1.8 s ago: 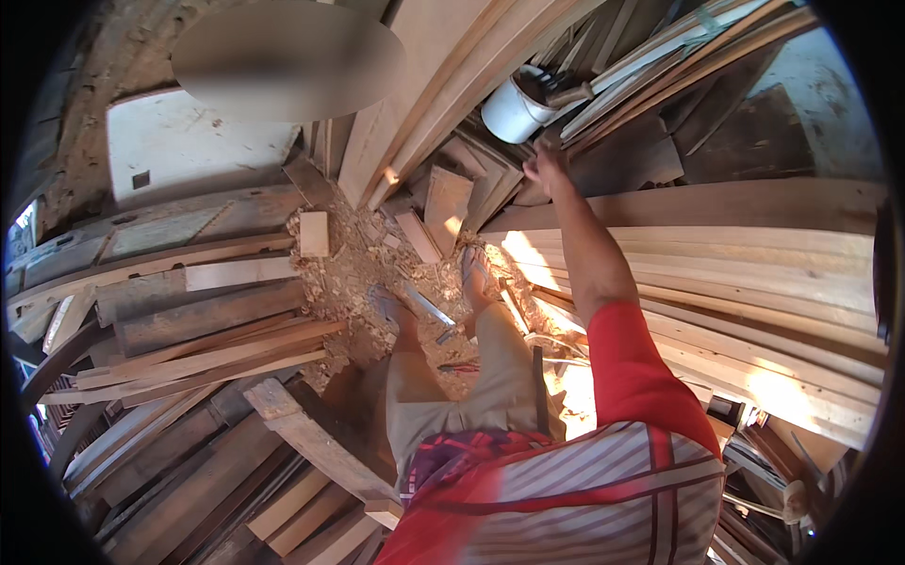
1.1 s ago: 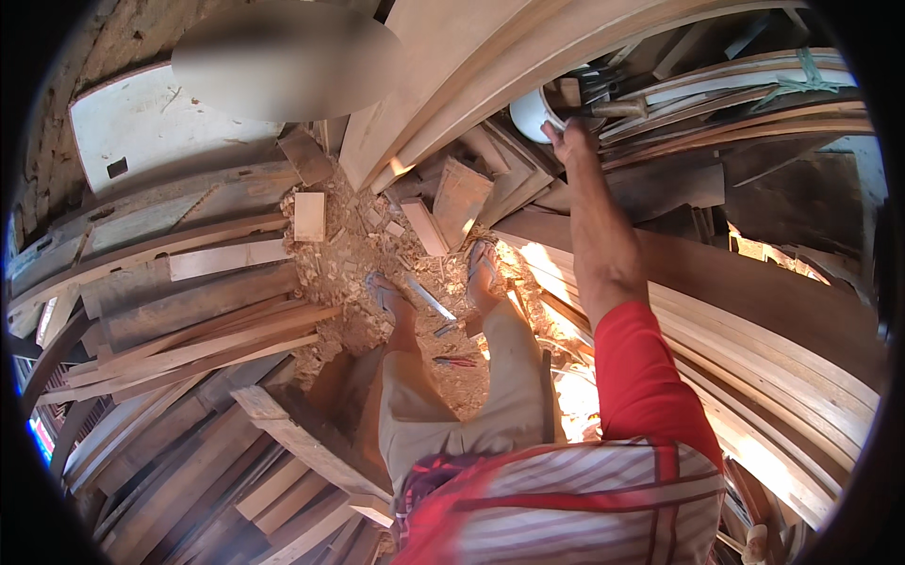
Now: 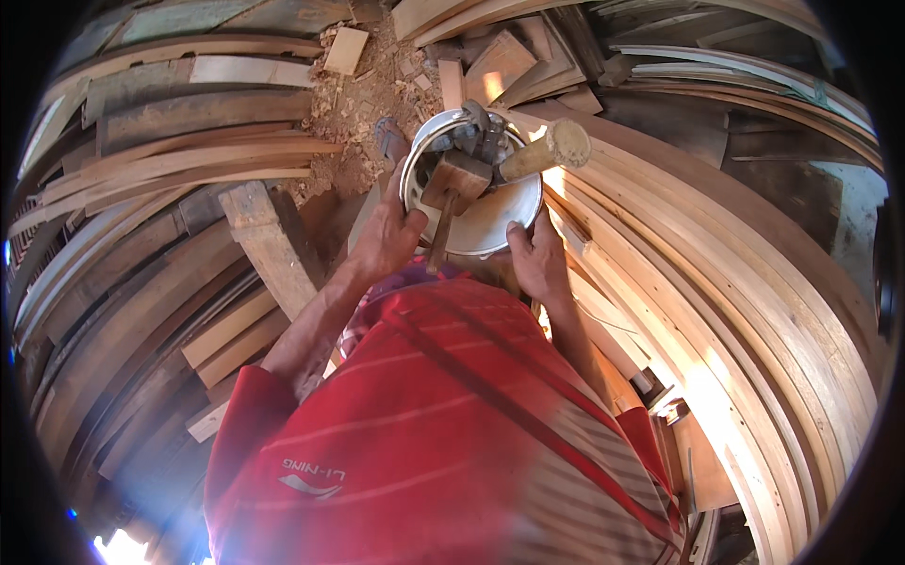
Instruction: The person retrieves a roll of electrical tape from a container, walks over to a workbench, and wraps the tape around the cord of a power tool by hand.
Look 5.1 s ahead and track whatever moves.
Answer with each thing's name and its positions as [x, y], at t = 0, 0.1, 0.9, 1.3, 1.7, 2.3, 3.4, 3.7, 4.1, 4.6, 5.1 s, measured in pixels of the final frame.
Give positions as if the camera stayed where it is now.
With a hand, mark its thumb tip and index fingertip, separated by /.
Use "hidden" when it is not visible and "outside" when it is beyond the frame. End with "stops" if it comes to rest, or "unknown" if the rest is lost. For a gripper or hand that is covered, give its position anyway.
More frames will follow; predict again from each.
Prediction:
white plastic bucket of tools: [471, 181] [447, 191] [410, 208] [420, 228] [428, 232] [431, 240] [419, 234] [422, 216] [525, 139] [616, 39] [597, 25]
roll of black electrical tape: hidden hidden hidden hidden hidden hidden hidden [438, 208] [598, 222] [587, 252] [563, 282]
left hand: [416, 214]/[408, 157] [393, 224]/[381, 165] [365, 240]/[340, 181] [381, 248]/[361, 189] [393, 252]/[383, 193] [399, 255]/[394, 197] [393, 246]/[394, 189] [381, 222]/[383, 172] [470, 154]/[481, 137] [594, 35]/[589, 30] [582, 25]/[570, 23]
right hand: [526, 220]/[527, 201] [499, 243]/[516, 254] [391, 223]/[386, 212] [408, 236]/[406, 228] [418, 242]/[409, 234] [421, 248]/[408, 236] [412, 230]/[417, 224] [427, 231]/[444, 212] [579, 231]/[613, 219] [577, 260]/[599, 246] [556, 283]/[570, 278]

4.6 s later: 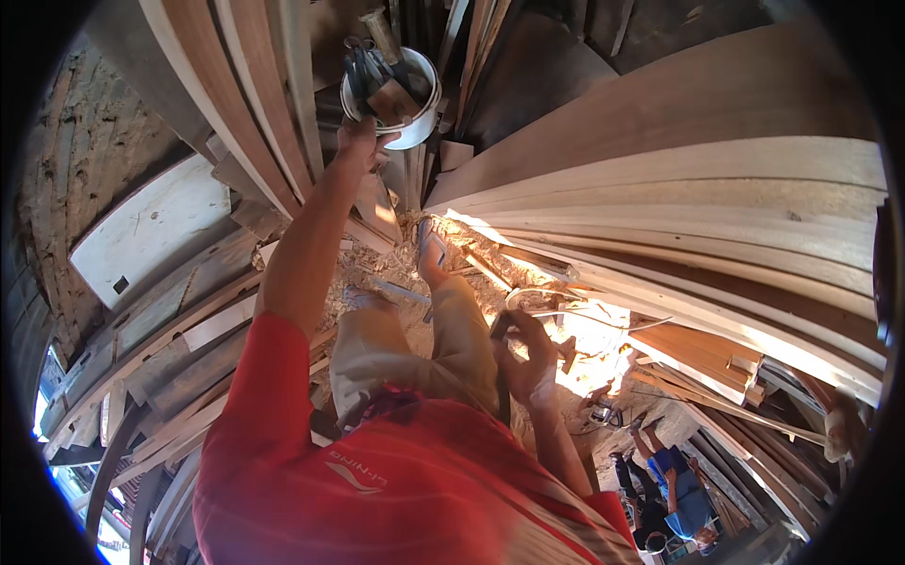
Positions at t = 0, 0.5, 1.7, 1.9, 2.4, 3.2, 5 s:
white plastic bucket of tools: [390, 97] [392, 89] [444, 247] [444, 247] hidden hidden hidden
roll of black electrical tape: [502, 326] [526, 354] [493, 505] [532, 514] [568, 524] [616, 518] [702, 470]
left hand: [373, 116]/[374, 111] [381, 103]/[379, 108] [487, 510]/[499, 495] [528, 523]/[540, 507] [575, 520]/[573, 514] [623, 515]/[623, 513] [708, 467]/[706, 467]
right hand: [497, 342]/[510, 312] [518, 360]/[532, 345] [483, 509]/[493, 505] [521, 513]/[531, 511] [559, 529]/[567, 532] [609, 519]/[615, 521] [698, 471]/[702, 470]

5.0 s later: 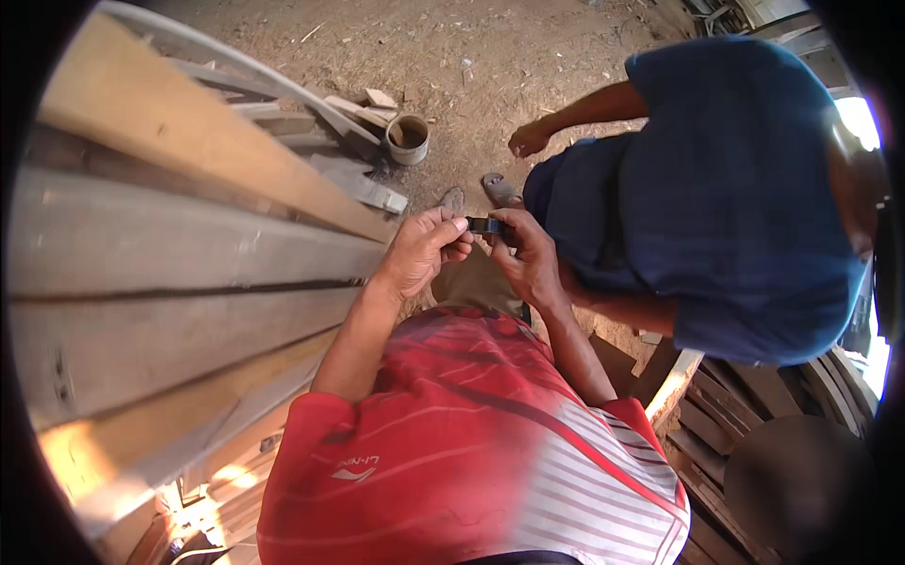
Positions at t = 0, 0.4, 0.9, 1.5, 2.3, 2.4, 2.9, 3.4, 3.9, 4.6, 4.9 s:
roll of black electrical tape: [488, 226] [550, 80] [581, 2] outside [742, 57] [749, 67] [773, 118] [796, 133] [798, 145] [792, 149] [799, 146]
left hand: [458, 221]/[464, 225] [530, 55]/[536, 58] outside outside [744, 51]/[742, 52] [750, 61]/[748, 62] [764, 99]/[763, 99] [778, 106]/[775, 107] [790, 127]/[786, 121] [798, 122]/[794, 120] [797, 120]/[795, 121]
right hand: [499, 240]/[495, 217] [550, 104]/[552, 88] [583, 13]/[588, 4] outside [743, 55]/[740, 58] [751, 64]/[748, 68] [776, 115]/[772, 117] [799, 131]/[795, 133] [799, 142]/[797, 146] [792, 148]/[794, 151] [800, 140]/[801, 141]

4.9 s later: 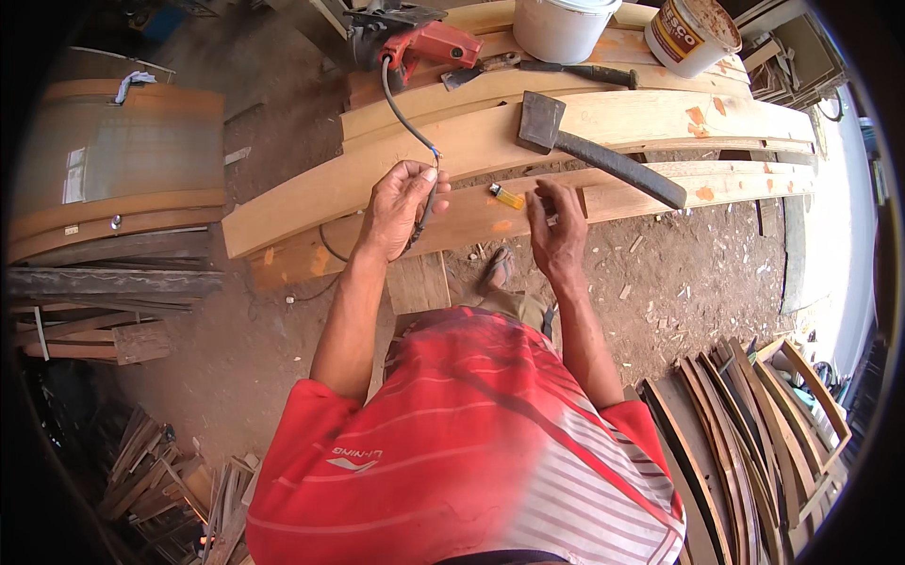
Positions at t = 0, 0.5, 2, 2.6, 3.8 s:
left hand: [431, 174]/[436, 173] [418, 167]/[426, 168] [423, 167]/[432, 154] [410, 166]/[420, 157] [409, 155]/[417, 151]
right hand: [528, 199]/[544, 183] [442, 174]/[435, 155] [436, 151]/[438, 165] [441, 165]/[428, 145] [436, 158]/[436, 155]

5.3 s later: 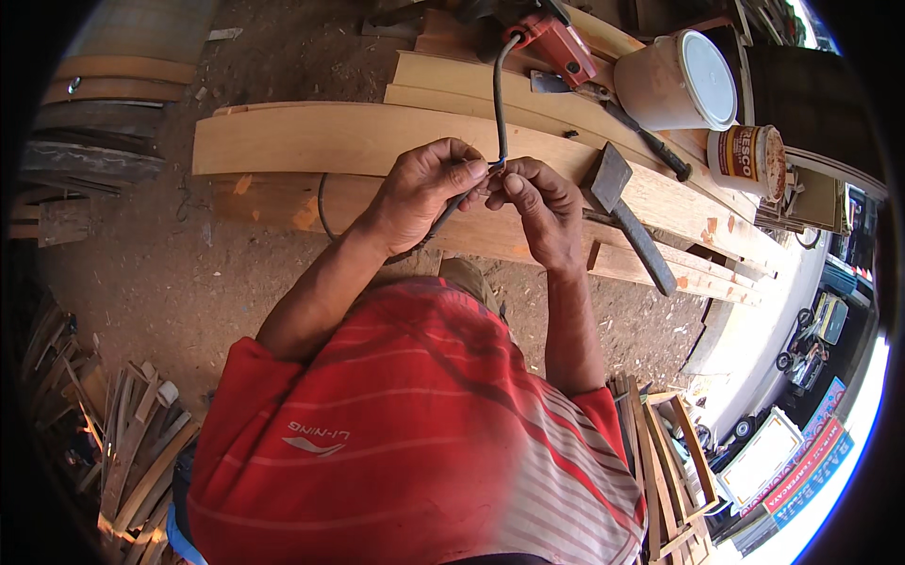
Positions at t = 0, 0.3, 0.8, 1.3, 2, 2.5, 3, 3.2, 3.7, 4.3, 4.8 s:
black power tool cord: [496, 167] [499, 168] [494, 155] [475, 163] [469, 157] [484, 166] [474, 158] [476, 154] [470, 156] [485, 169] [498, 178]
left hand: [478, 166]/[482, 169] [483, 174]/[487, 176] [475, 153]/[476, 150] [459, 168]/[457, 166] [447, 167]/[451, 155] [466, 182]/[455, 180] [457, 180]/[454, 168] [456, 169]/[458, 161] [462, 170]/[464, 162] [484, 195]/[476, 165] [518, 254]/[518, 207]
right hand: [504, 185]/[498, 179] [501, 178]/[499, 169] [495, 164]/[498, 168] [483, 176]/[477, 159] [492, 152]/[490, 153] [513, 160]/[508, 164] [510, 161]/[498, 155] [510, 159]/[500, 152] [538, 217]/[547, 206] [565, 243]/[571, 238] [579, 241]/[574, 231]

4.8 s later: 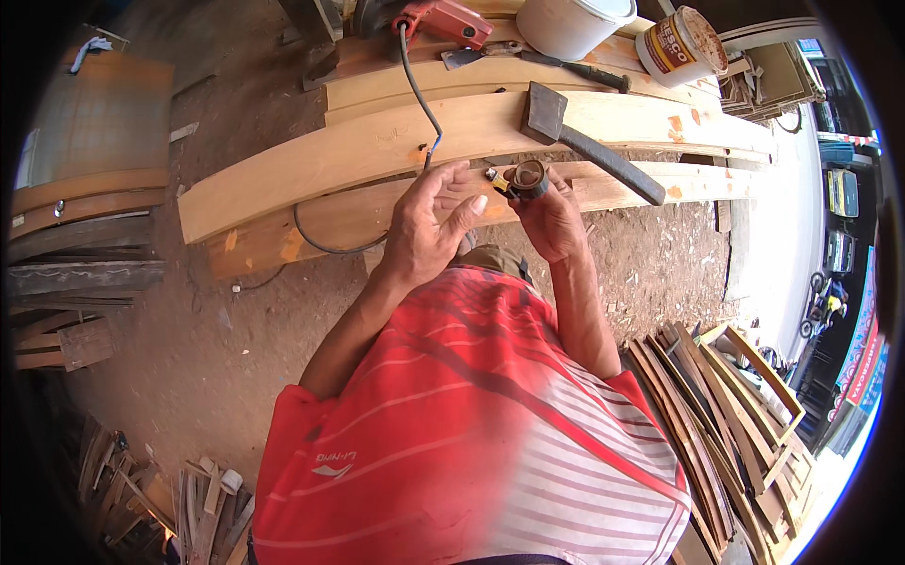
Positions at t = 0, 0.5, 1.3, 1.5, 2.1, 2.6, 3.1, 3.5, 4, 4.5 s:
roll of black electrical tape: [529, 178] [506, 188] [489, 206] [486, 224] [488, 256] [456, 234] [488, 198] [452, 163] [407, 156] [415, 166]
black power tool cord: [434, 145] [434, 145] [434, 145] [434, 145] [434, 145] [434, 145] [432, 150] [413, 146] [381, 134] [383, 140]
left hand: [476, 203]/[460, 162] [472, 211]/[470, 206] [448, 194]/[446, 190] [447, 197]/[442, 190] [450, 220]/[446, 212] [443, 216]/[439, 208] [434, 171]/[415, 143] [411, 154]/[408, 158] [368, 153]/[367, 155] [363, 159]/[372, 154]
right hand: [536, 176]/[529, 169] [515, 187]/[511, 175] [506, 194]/[488, 182] [478, 210]/[469, 191] [487, 245]/[466, 236] [467, 231]/[459, 234] [492, 200]/[489, 209] [457, 163]/[453, 172] [399, 147]/[392, 155] [400, 153]/[392, 160]

